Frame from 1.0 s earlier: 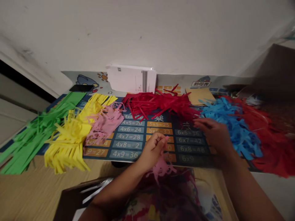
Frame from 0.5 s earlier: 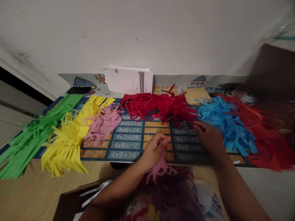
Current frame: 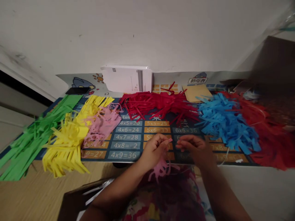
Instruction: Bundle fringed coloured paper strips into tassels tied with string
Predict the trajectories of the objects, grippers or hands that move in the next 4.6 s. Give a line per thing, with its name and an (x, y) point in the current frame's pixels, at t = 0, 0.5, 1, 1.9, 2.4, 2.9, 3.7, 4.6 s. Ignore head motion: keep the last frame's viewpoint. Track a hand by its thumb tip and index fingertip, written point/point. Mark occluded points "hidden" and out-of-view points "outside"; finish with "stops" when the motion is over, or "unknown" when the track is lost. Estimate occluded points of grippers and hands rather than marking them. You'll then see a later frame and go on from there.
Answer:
small pink fringed paper tassel: (161, 165) (165, 160) (163, 162) (162, 162) (161, 161) (159, 153) (159, 163) (159, 148)
left hand: (171, 139)/(167, 144) (171, 148)/(174, 150) (174, 142)/(172, 145) (174, 142)/(173, 146) (177, 147)/(180, 149) (178, 150)/(176, 151) (178, 150)/(178, 151) (176, 151)/(178, 152)
right hand: (180, 141)/(179, 140) (173, 144)/(172, 144) (176, 145)/(173, 143) (179, 147)/(177, 147) (179, 149)/(178, 149) (179, 151)/(178, 151) stops

